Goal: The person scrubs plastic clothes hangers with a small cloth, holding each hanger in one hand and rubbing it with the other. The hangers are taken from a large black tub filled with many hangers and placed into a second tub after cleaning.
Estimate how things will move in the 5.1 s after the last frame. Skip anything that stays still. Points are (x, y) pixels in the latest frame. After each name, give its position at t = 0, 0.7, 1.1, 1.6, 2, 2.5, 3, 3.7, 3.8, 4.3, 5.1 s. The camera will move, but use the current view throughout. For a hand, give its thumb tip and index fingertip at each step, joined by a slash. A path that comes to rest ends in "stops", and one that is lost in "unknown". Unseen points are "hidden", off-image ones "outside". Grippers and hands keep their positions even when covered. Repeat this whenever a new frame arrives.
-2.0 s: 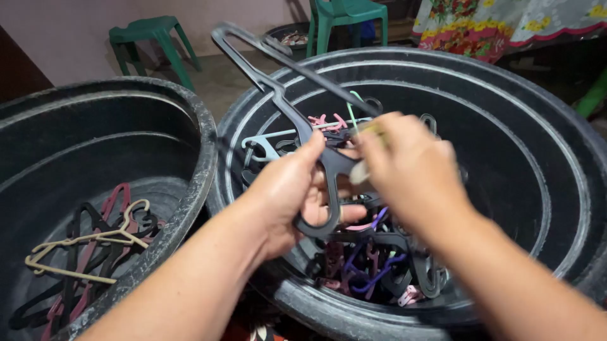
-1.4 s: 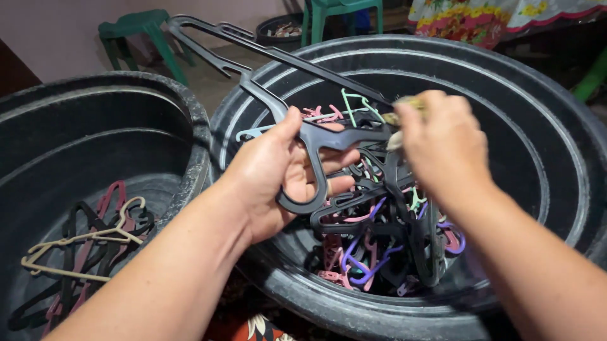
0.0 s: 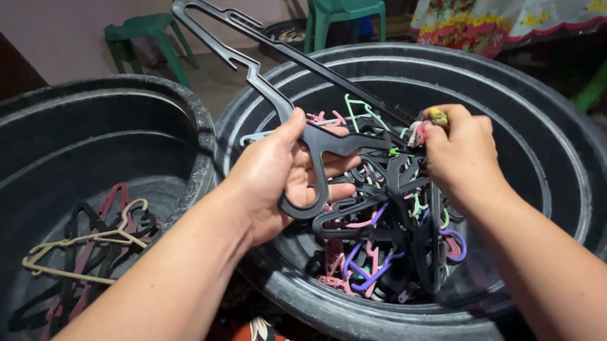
black plastic clothes hanger: (315, 135) (303, 128) (300, 124) (278, 38) (296, 58) (297, 38) (303, 37) (301, 44) (310, 43) (327, 52) (320, 50)
small yellow, pink and white cloth: (427, 125) (352, 113) (419, 103) (385, 127) (327, 150) (301, 160) (306, 152) (394, 140) (382, 153) (341, 184) (364, 151)
left hand: (295, 108)/(344, 139) (280, 100)/(338, 124) (276, 99)/(332, 122) (245, 52)/(306, 67) (309, 111)/(322, 96) (292, 101)/(312, 90) (286, 103)/(313, 95) (287, 104)/(314, 100) (293, 108)/(320, 103) (306, 122)/(323, 119) (298, 122)/(317, 126)
right hand: (421, 121)/(423, 108) (350, 129)/(362, 116) (421, 102)/(425, 105) (382, 117)/(380, 125) (323, 153)/(339, 146) (304, 176)/(313, 165) (309, 164)/(318, 150) (401, 122)/(408, 109) (379, 127)/(373, 130) (336, 154)/(331, 165) (390, 116)/(358, 134)

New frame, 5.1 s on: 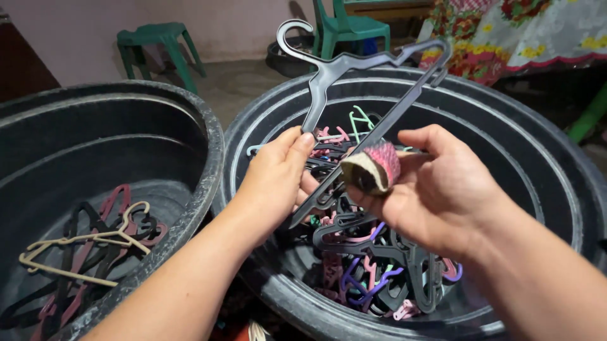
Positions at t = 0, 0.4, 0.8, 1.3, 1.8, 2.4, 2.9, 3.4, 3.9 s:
black plastic clothes hanger: (332, 69) (349, 75) (346, 75) (350, 77) (361, 87) (363, 80) (360, 75) (352, 69) (351, 77)
small yellow, pink and white cloth: (371, 169) (377, 174) (349, 187) (380, 168) (418, 152) (419, 145) (398, 159) (380, 164) (360, 183)
left hand: (307, 137)/(324, 142) (322, 145)/(333, 157) (319, 137)/(333, 148) (317, 140)/(332, 151) (326, 150)/(342, 156) (326, 146)/(339, 152) (323, 145)/(338, 154) (317, 136)/(333, 152) (319, 139)/(330, 154)
right hand: (397, 137)/(366, 152) (374, 153)/(379, 157) (347, 168)/(354, 178) (378, 148)/(388, 157) (419, 128)/(411, 137) (424, 126)/(431, 133) (395, 132)/(396, 143) (375, 149)/(377, 151) (352, 159)/(359, 164)

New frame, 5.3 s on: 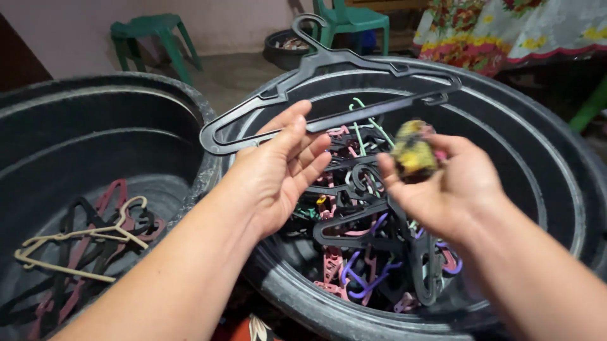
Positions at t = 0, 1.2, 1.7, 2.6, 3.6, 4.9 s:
black plastic clothes hanger: (325, 60) (363, 57) (368, 69) (365, 64) (291, 78) (292, 78)
small yellow, pink and white cloth: (414, 151) (435, 131) (374, 147) (448, 129) (386, 154) (349, 148)
left hand: (302, 120)/(309, 107) (323, 126)/(331, 114) (330, 138)/(341, 127) (323, 129)/(334, 122) (339, 138)/(357, 133) (324, 135)/(347, 142)
right hand: (428, 139)/(418, 135) (432, 103)/(440, 122) (378, 134)/(381, 144) (446, 118)/(453, 126) (385, 132)/(389, 144) (353, 150)/(361, 137)

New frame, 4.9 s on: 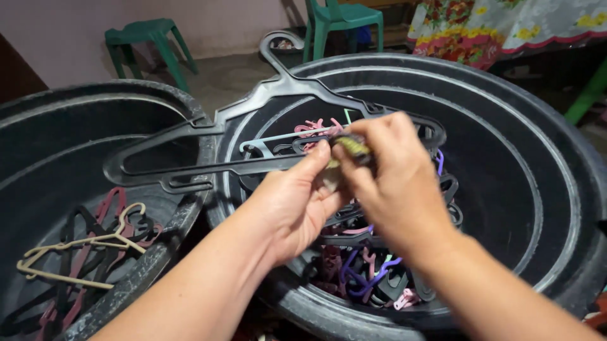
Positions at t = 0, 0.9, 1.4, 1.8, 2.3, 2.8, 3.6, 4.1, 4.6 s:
black plastic clothes hanger: (288, 87) (291, 77) (280, 92) (269, 53) (368, 88) (376, 106) (348, 99) (391, 128) (399, 136)
small yellow, pink and white cloth: (347, 154) (391, 159) (408, 136) (330, 190) (358, 167) (362, 163) (331, 188) (397, 143) (409, 144)
left hand: (322, 142)/(345, 148) (322, 138)/(346, 138) (307, 130)/(327, 133) (260, 133)/(272, 146) (303, 141)/(315, 150) (307, 142)/(318, 159) (286, 135)/(296, 149) (319, 144)/(329, 158) (325, 149)/(333, 167)
right hand: (351, 157)/(359, 143) (387, 152)/(384, 154) (410, 118)/(412, 130) (313, 209)/(314, 198) (354, 151)/(360, 160) (362, 142)/(375, 149) (334, 196)/(323, 191) (393, 127)/(399, 135) (408, 125)/(413, 138)

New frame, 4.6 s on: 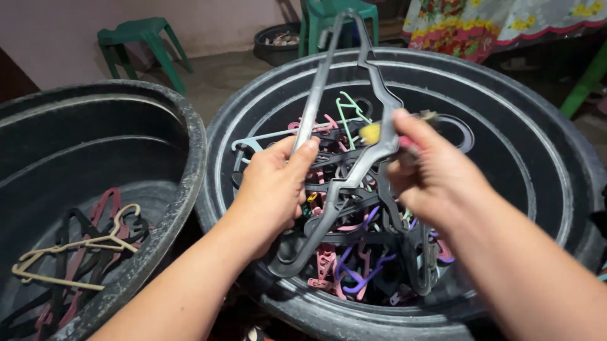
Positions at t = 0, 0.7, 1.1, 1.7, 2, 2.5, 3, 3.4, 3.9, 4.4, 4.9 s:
black plastic clothes hanger: (387, 128) (360, 141) (383, 173) (321, 163) (330, 155) (319, 144) (326, 149) (302, 133) (303, 150) (342, 175) (312, 146)
small yellow, pink and white cloth: (398, 135) (371, 131) (394, 128) (346, 141) (380, 137) (352, 166) (326, 199) (389, 141) (314, 164) (372, 141) (315, 160)
left hand: (312, 143)/(322, 161) (302, 142)/(308, 145) (307, 135)/(318, 160) (301, 131)/(321, 135) (297, 132)/(314, 130) (282, 124)/(300, 119) (285, 125)/(306, 117) (270, 114)/(286, 113) (300, 150)/(318, 153) (313, 147)/(329, 152) (297, 136)/(318, 145)
right hand: (396, 116)/(402, 130) (372, 134)/(378, 124) (388, 129)/(408, 118) (345, 156)/(354, 137) (372, 132)/(361, 144) (331, 152)/(322, 166) (322, 164)/(328, 222) (396, 119)/(370, 147) (343, 185)/(316, 146) (370, 152)/(366, 128) (335, 169)/(327, 139)

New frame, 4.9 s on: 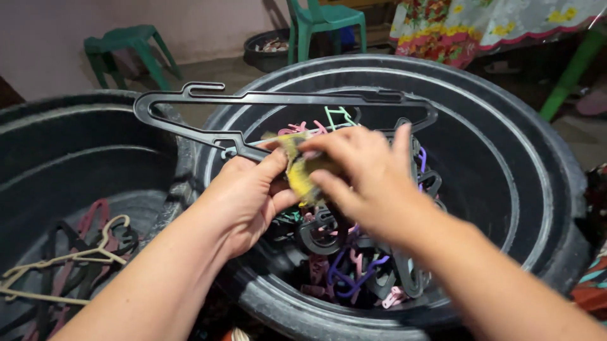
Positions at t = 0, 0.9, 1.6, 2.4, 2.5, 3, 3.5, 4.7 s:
black plastic clothes hanger: (299, 156) (316, 170) (316, 173) (300, 142) (235, 153) (196, 120) (254, 113) (323, 84)
small yellow, pink and white cloth: (302, 170) (377, 145) (352, 163) (384, 163) (345, 192) (371, 152) (332, 184) (364, 186)
left hand: (284, 146)/(305, 154) (281, 143)/(298, 143) (291, 141)/(308, 145) (355, 181)/(335, 145) (318, 160)/(307, 147) (263, 133)/(262, 113) (271, 133)/(307, 139) (278, 162)/(294, 164)
right hand: (321, 178)/(313, 150) (383, 134)/(368, 143) (350, 152)/(339, 163) (396, 121)/(380, 138) (354, 142)/(346, 154) (388, 130)/(363, 138) (311, 180)/(312, 186) (337, 144)/(342, 161)

